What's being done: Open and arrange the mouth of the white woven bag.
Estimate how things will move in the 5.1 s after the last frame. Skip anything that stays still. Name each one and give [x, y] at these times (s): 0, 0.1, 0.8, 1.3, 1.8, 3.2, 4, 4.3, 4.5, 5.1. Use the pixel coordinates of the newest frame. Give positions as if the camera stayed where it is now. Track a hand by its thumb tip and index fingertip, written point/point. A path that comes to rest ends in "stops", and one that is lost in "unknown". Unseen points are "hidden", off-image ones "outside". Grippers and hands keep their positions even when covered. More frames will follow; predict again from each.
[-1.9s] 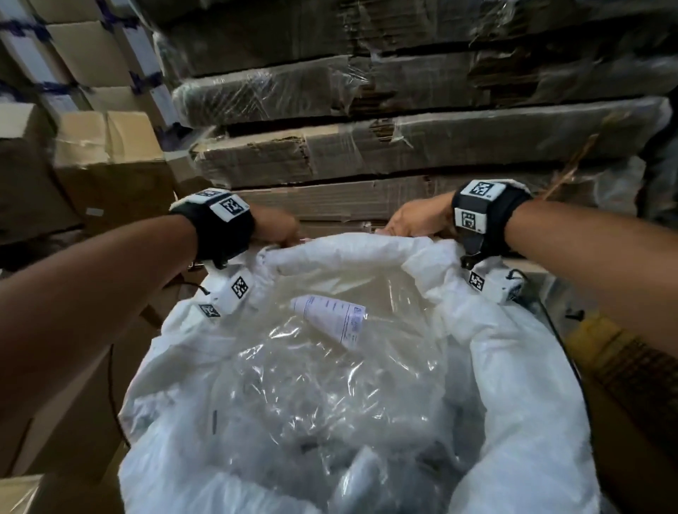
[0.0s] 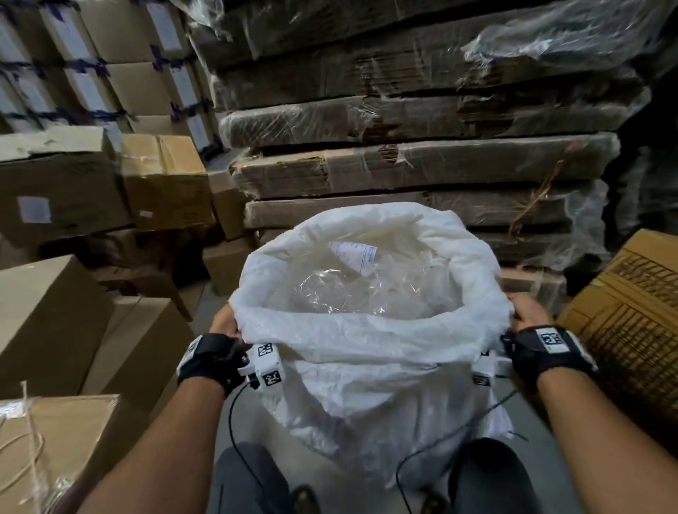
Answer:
white woven bag with clear plastic inside: [371, 323] [364, 325] [366, 323] [367, 335] [368, 326] [364, 325] [364, 313] [363, 304] [362, 302] [359, 332]
right hand: [496, 289]/[484, 291] [473, 275]/[470, 294] [443, 330]/[432, 330] [435, 366]/[417, 379] [389, 383]/[390, 372] [473, 321]/[468, 320] [463, 251]/[460, 253] [450, 226]/[460, 236] [410, 206]/[424, 181] [389, 237]/[404, 250]

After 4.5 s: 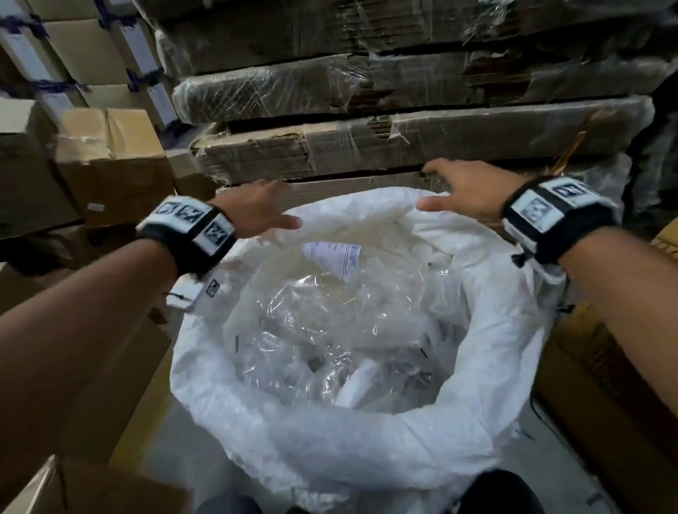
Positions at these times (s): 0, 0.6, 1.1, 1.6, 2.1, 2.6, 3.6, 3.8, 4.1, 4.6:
white woven bag with clear plastic inside: [358, 344] [355, 372] [355, 368] [355, 361] [363, 370] [363, 372] [367, 371] [374, 363] [367, 375] [365, 359]
left hand: [309, 221]/[290, 199] [335, 237]/[314, 246] [269, 255]/[266, 236] [260, 233]/[243, 231] [228, 280]/[229, 302] [229, 345]/[216, 365] [250, 412]/[253, 400] [270, 409]/[278, 392] [229, 369]/[220, 377] [222, 351]/[199, 364]
right hand: [416, 204]/[431, 168] [387, 239]/[405, 253] [421, 248]/[417, 240] [422, 232]/[436, 222] [457, 263]/[461, 269] [465, 288]/[514, 259] [472, 394]/[468, 386] [491, 395]/[488, 394] [486, 364]/[519, 365] [494, 342]/[493, 343]

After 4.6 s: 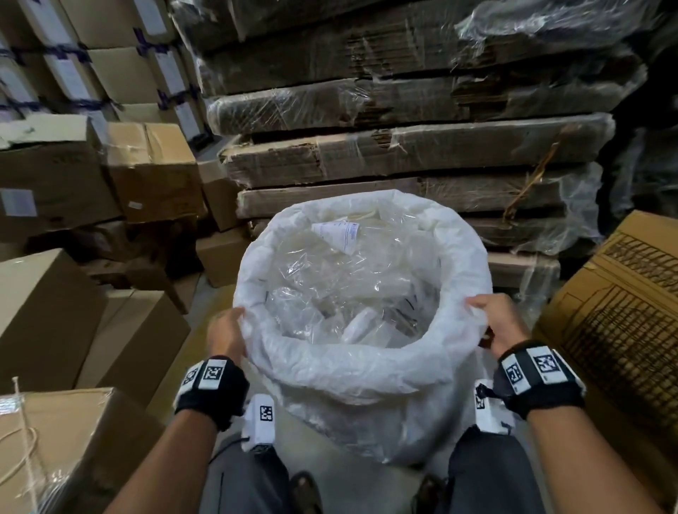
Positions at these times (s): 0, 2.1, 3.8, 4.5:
white woven bag with clear plastic inside: [362, 313] [369, 300] [190, 99] [225, 212]
left hand: [250, 305]/[230, 318] [286, 254]/[286, 273] [106, 43]/[113, 61] [172, 190]/[164, 209]
right hand: [462, 296]/[465, 302] [446, 249]/[441, 257] [303, 51]/[295, 57] [288, 177]/[305, 190]

